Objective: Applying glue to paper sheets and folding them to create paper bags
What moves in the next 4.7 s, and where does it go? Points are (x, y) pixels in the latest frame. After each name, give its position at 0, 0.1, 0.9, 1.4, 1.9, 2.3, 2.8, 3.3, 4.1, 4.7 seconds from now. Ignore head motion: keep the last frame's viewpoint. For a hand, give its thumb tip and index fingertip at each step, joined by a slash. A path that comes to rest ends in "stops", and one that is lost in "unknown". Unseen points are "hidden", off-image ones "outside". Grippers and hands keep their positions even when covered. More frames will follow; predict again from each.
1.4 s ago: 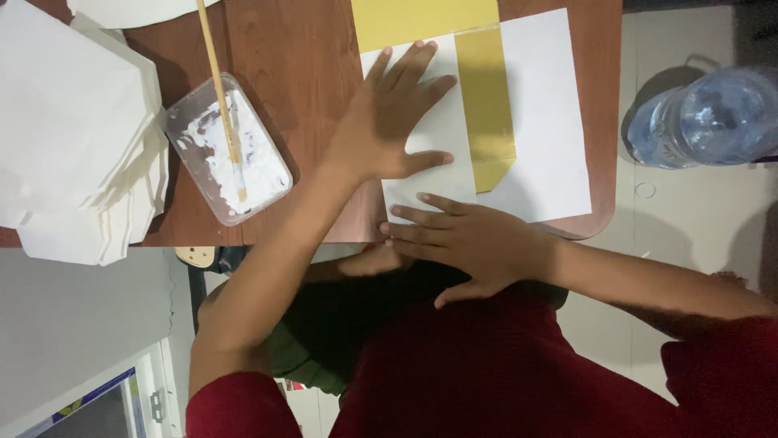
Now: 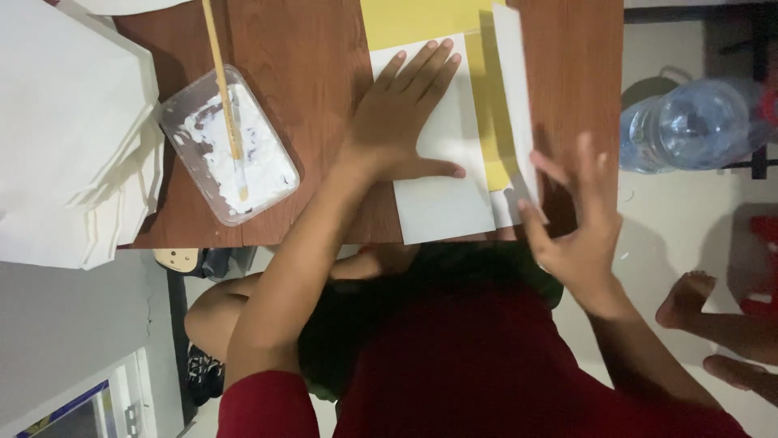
white paper sheet: (462, 136) (460, 137) (458, 140) (447, 137) stops
left hand: (465, 174)/(458, 56) (465, 165)/(457, 55) (461, 137)/(466, 72) (475, 134)/(460, 74) (475, 127)/(470, 58) (474, 114)/(464, 47) (463, 107)/(463, 53) (459, 111)/(465, 48) (456, 113)/(460, 52) (460, 113)/(457, 46)
right hand: (525, 200)/(583, 139) (514, 207)/(535, 160) (482, 224)/(477, 215) (479, 251)/(471, 231) (495, 103)/(487, 45) (498, 102)/(478, 55) (480, 171)/(482, 79) (469, 277)/(458, 175) (509, 178)/(509, 145) (494, 230)/(477, 117)

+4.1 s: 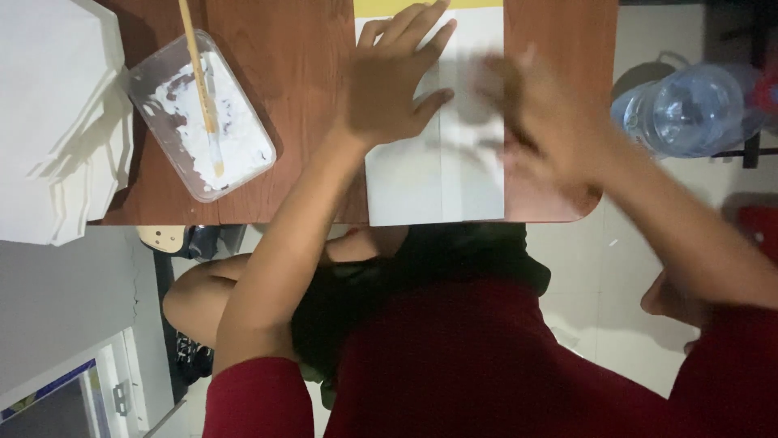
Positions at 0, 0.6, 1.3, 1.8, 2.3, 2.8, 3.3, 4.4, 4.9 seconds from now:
white paper sheet: (435, 119) (438, 118) (434, 120) (455, 126) (473, 128) (473, 113) (479, 138) (450, 113) (472, 114)
wooden glue brush: (196, 58) (196, 58) (196, 58) (196, 58) (196, 58) (196, 58) (196, 58) outside outside
yellow cardboard template: (401, 5) (401, 5) (401, 5) (401, 5) (401, 5) (401, 5) outside outside outside
left hand: (449, 93)/(453, 26) (453, 93)/(450, 20) (446, 88)/(449, 23) (424, 78)/(440, 58) (425, 88)/(428, 79) (426, 94)/(430, 68) (438, 108)/(433, 73) (435, 115)/(424, 28) (450, 149)/(434, 22)
right hand: (503, 161)/(504, 126) (487, 215)/(470, 97) (458, 247)/(451, 218) (522, 189)/(538, 163) (564, 196)/(563, 193) (565, 161)/(587, 144) (237, 8)/(245, 12) outside outside

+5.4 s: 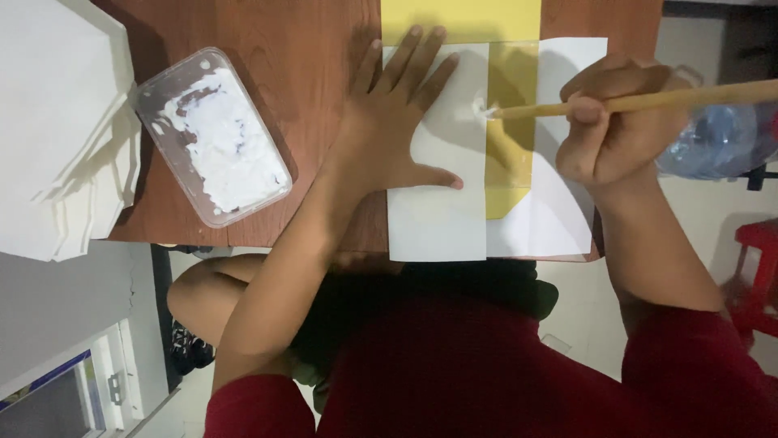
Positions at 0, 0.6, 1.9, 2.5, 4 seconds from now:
wooden glue brush: (644, 101) (634, 74) (627, 73) (607, 15) (692, 43)
left hand: (461, 185)/(453, 55) (466, 184)/(454, 51) (463, 181)/(452, 50) (465, 159)/(449, 56) (470, 151)/(468, 58)
right hand: (595, 83)/(589, 94) (680, 57)/(658, 39) (678, 63)/(651, 50) (674, 16)/outside (726, 57)/(673, 40)

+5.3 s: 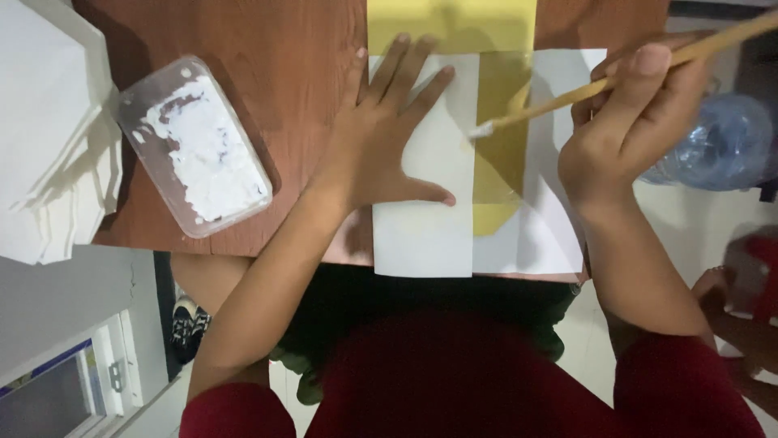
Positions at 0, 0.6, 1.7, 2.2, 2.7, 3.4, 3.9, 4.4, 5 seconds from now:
white paper sheet: (480, 163) (484, 157) (480, 158) (476, 155) (475, 157) (478, 156) (480, 154) (471, 148) (474, 143)
wooden glue brush: (632, 73) (627, 176) (600, 54) (605, 191) (602, 220) (601, 234) (657, 193) (585, 145) (595, 233)
yellow cardboard template: (451, 28) (451, 28) (451, 28) (451, 28) (451, 28) (451, 28) (502, 94) (484, 50) (478, 73)
left hand: (446, 197)/(448, 66) (455, 203)/(435, 79) (465, 206)/(444, 83) (465, 204)/(442, 81) (466, 212)/(436, 78) (470, 204)/(443, 98) (457, 202)/(444, 100) (459, 210)/(446, 97) (457, 211)/(441, 95)
right hand: (655, 67)/(626, 62) (607, 173)/(595, 148) (667, 16)/(622, 55) (654, 213)/(639, 164) (617, 238)/(619, 208) (627, 239)/(624, 226) (673, 210)/(661, 179) (601, 162)/(590, 130) (608, 254)/(604, 214)

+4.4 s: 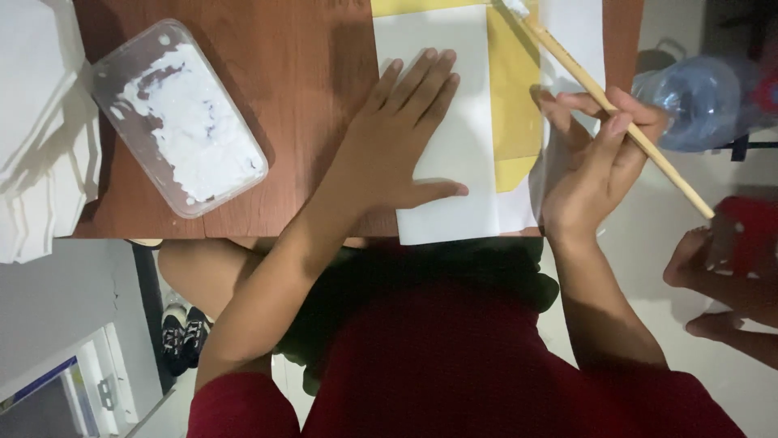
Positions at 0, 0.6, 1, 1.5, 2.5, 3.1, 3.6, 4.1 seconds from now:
white paper sheet: (486, 122) (486, 118) (465, 121) stops
wooden glue brush: (608, 107) (622, 195) (637, 191) (633, 197) (625, 129) (648, 241) (635, 303) (518, 92)
yellow cardboard template: (498, 18) (497, 40) stops
right hand: (627, 122)/(612, 91) (637, 214)/(625, 177) (677, 203)/(656, 178) (664, 207)/(649, 183) (625, 122)/(602, 121) (648, 247)/(617, 238) (605, 295)/(594, 279) (648, 110)/(625, 109)

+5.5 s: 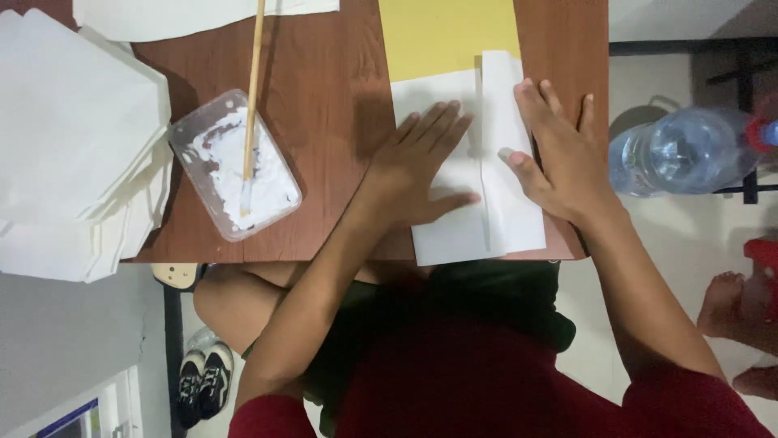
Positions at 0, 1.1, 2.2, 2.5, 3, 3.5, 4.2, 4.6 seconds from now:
yellow cardboard template: (449, 44) (459, 71) (440, 76) stops
left hand: (476, 197)/(462, 114) (472, 206)/(456, 147) (450, 186)/(477, 140) (448, 184)/(470, 143) (456, 178)/(468, 134) (490, 131)/(476, 85) (478, 103)/(463, 90) (474, 230)/(471, 158)
right hand: (506, 153)/(522, 87) (548, 222)/(547, 222) (496, 245)/(492, 241) (495, 247)/(489, 243) (498, 249)/(489, 246) (493, 257)/(487, 252) (488, 265)/(482, 246) (507, 256)/(510, 231)

